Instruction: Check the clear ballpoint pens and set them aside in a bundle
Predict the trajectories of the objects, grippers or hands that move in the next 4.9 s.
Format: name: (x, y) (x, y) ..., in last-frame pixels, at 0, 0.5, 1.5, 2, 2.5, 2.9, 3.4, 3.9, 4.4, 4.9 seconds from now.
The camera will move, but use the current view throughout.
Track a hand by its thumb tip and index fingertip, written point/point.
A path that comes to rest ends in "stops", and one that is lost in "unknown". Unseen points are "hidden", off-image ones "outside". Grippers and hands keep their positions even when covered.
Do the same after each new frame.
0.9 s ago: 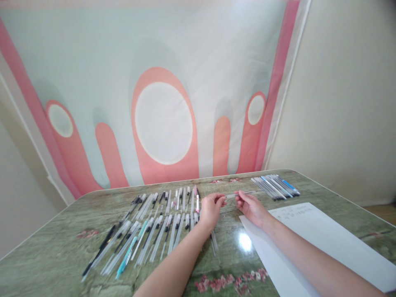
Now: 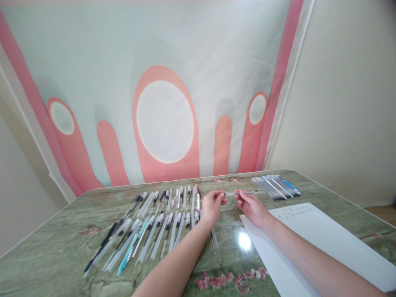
left hand: (224, 194)/(224, 194) (223, 193)/(223, 195) (226, 198)/(226, 199) (221, 192)/(222, 203) (225, 196)/(224, 200) (224, 194)/(223, 195) (223, 193)/(225, 202) (224, 194)/(224, 195) (224, 194)/(227, 202) (227, 198)/(225, 192)

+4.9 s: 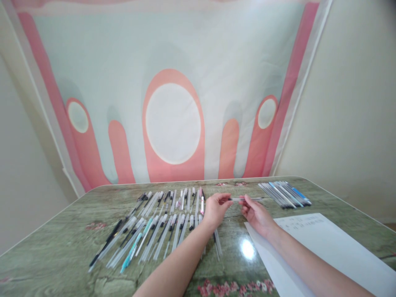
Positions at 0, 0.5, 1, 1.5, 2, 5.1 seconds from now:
clear ballpoint pen with black end: (247, 199) (249, 200) (248, 199) (249, 200) (252, 199) (287, 213)
left hand: (233, 202)/(231, 196) (231, 201)/(232, 203) (229, 198)/(231, 204) (234, 204)/(231, 198) (234, 199)/(233, 206) unknown
right hand: (247, 197)/(243, 197) (247, 197)/(243, 197) (246, 197)/(243, 197) (247, 197)/(243, 198) (249, 197)/(246, 198) (274, 214)/(275, 219)

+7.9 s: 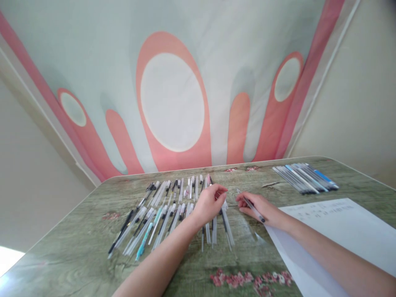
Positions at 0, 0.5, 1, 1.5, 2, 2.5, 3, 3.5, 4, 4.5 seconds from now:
clear ballpoint pen with black end: (251, 206) (250, 210) (255, 207) (255, 206) (256, 205) (256, 205) (259, 203) (258, 230) (256, 229) (259, 232)
left hand: (225, 196)/(227, 193) (233, 213)/(235, 211) (236, 213)/(238, 210) (235, 213)/(238, 212) (232, 211)/(236, 209) (233, 215)/(240, 211) (229, 200)/(229, 204) (223, 200)/(224, 199) (224, 202)/(225, 201) (225, 204)/(227, 202)
right hand: (240, 209)/(238, 204) (241, 209)/(238, 206) (240, 207)/(238, 200) (240, 209)/(239, 202) (241, 207)/(239, 200) (242, 206)/(240, 201) (247, 196)/(236, 195) (247, 224)/(240, 214) (248, 226)/(237, 211) (249, 227)/(237, 214)

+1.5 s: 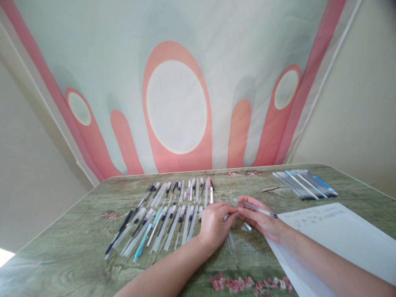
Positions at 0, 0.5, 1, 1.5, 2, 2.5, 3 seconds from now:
clear ballpoint pen with black end: (257, 208) (257, 207) (258, 207) (260, 205) (260, 230) (258, 230) (260, 233)
left hand: (236, 214)/(239, 213) (234, 212)/(238, 210) (235, 216)/(242, 212) (231, 201)/(231, 205) (225, 200)/(225, 200) (226, 203)/(227, 201) (227, 204)/(229, 203)
right hand: (242, 211)/(240, 204) (243, 208)/(240, 202) (243, 207)/(241, 203) (248, 198)/(238, 197) (248, 225)/(242, 214) (250, 227)/(239, 211) (251, 228)/(239, 214)

